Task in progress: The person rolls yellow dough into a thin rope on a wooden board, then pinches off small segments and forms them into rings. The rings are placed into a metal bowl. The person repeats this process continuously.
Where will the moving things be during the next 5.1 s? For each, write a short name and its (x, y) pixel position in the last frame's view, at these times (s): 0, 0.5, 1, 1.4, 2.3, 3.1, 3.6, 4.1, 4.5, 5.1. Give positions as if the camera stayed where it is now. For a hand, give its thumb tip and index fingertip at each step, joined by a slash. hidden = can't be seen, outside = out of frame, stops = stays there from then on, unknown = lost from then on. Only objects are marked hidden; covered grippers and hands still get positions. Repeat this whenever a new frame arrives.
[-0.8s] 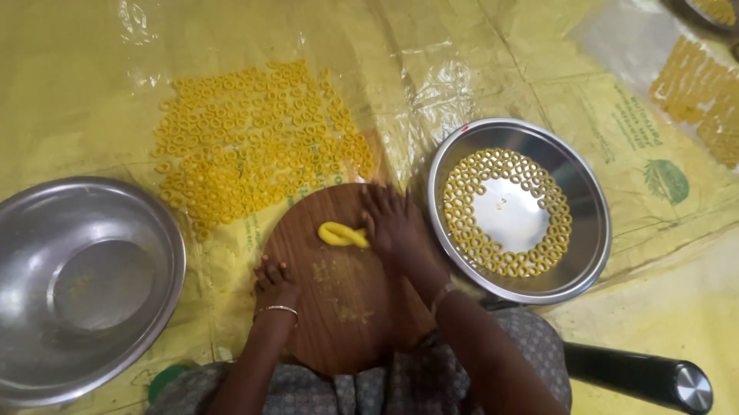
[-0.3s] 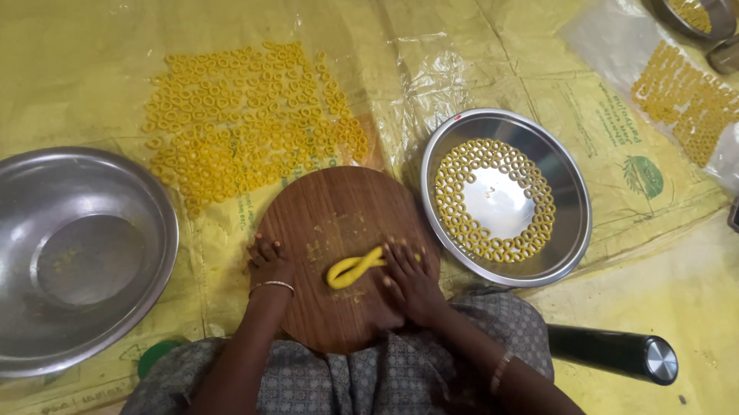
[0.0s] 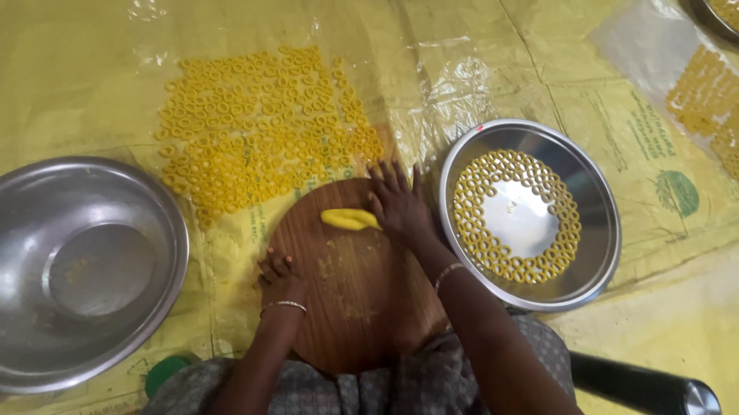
yellow dough rope: (357, 219) (363, 258) (367, 251) (355, 218) (363, 224) (367, 240) (375, 258) (380, 267) (372, 253) (386, 268)
left hand: (291, 282)/(285, 252) (295, 292)/(286, 244) (301, 281)/(288, 251) (296, 279)/(287, 245) (297, 271)/(287, 243) (302, 284)/(292, 255) (305, 264)/(289, 236) (307, 276)/(291, 240) (304, 277)/(292, 246) (306, 272)/(295, 240)
right hand: (373, 199)/(373, 169) (393, 274)/(391, 240) (337, 247)/(333, 217) (329, 198)/(330, 169) (377, 195)/(378, 166) (395, 220)/(397, 190) (409, 263)/(419, 229) (370, 252)/(366, 221) (370, 224)/(372, 194) (352, 278)/(343, 247)

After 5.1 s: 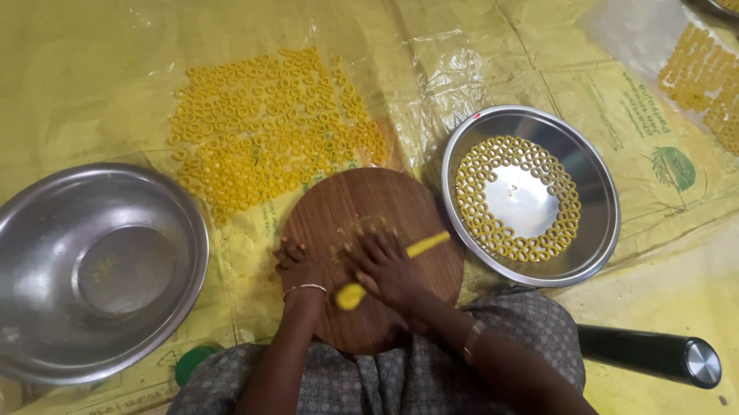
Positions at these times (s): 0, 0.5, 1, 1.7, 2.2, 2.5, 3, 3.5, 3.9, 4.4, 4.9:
yellow dough rope: (391, 264) (390, 267) (388, 257) (396, 269) (376, 224) (380, 243) (387, 250) (383, 237) (380, 250) (378, 226) (381, 235)
left hand: (314, 275)/(301, 244) (314, 278)/(301, 243) (315, 278)/(305, 251) (316, 282)/(298, 243) (307, 269)/(296, 242) (308, 270)/(295, 245) (378, 279)/(341, 237) (364, 231)/(333, 193) (374, 300)/(341, 251) (355, 219)/(319, 183) (351, 268)/(339, 240)
right hand: (359, 276)/(349, 246) (368, 262)/(362, 233) (338, 292)/(326, 261) (357, 298)/(344, 267) (316, 205)/(314, 172) (334, 216)/(346, 186) (422, 249)/(419, 223) (423, 254)/(426, 228) (421, 253)/(421, 230) (420, 248)/(423, 224) (428, 259)/(424, 234)

